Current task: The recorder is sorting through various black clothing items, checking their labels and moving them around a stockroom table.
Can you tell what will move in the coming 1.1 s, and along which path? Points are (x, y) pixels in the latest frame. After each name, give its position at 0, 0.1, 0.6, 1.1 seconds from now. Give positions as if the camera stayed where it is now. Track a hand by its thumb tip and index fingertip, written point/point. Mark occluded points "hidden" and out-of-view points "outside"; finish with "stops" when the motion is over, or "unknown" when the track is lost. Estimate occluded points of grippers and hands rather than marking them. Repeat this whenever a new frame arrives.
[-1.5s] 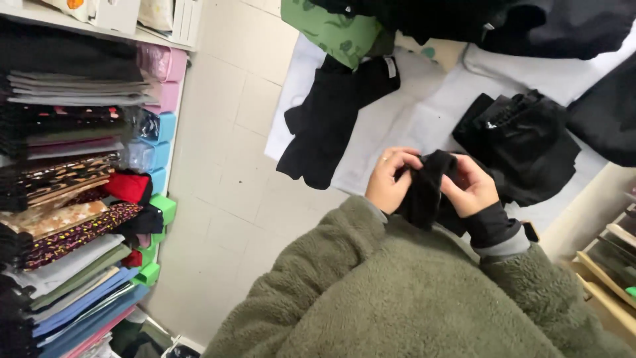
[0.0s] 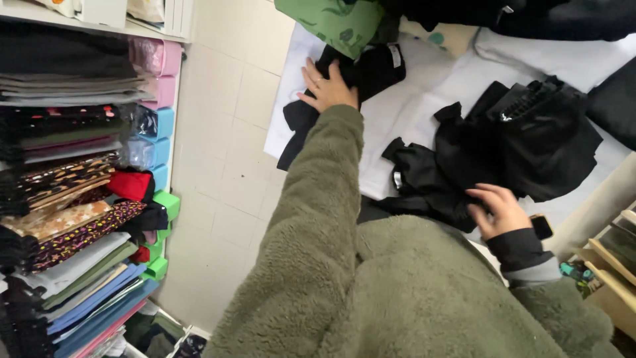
black baby pants with white waistband label: (465, 159) (465, 159) (458, 159) (452, 168)
small black cuffed pants: (316, 104) (325, 91) (418, 135) (418, 135)
left hand: (358, 85)/(336, 57) (352, 92)/(338, 70) (422, 191)/(433, 184) (450, 205)/(434, 176)
right hand: (473, 208)/(472, 190) (459, 206)/(457, 191) (469, 153)/(461, 156) (470, 163)/(456, 166)

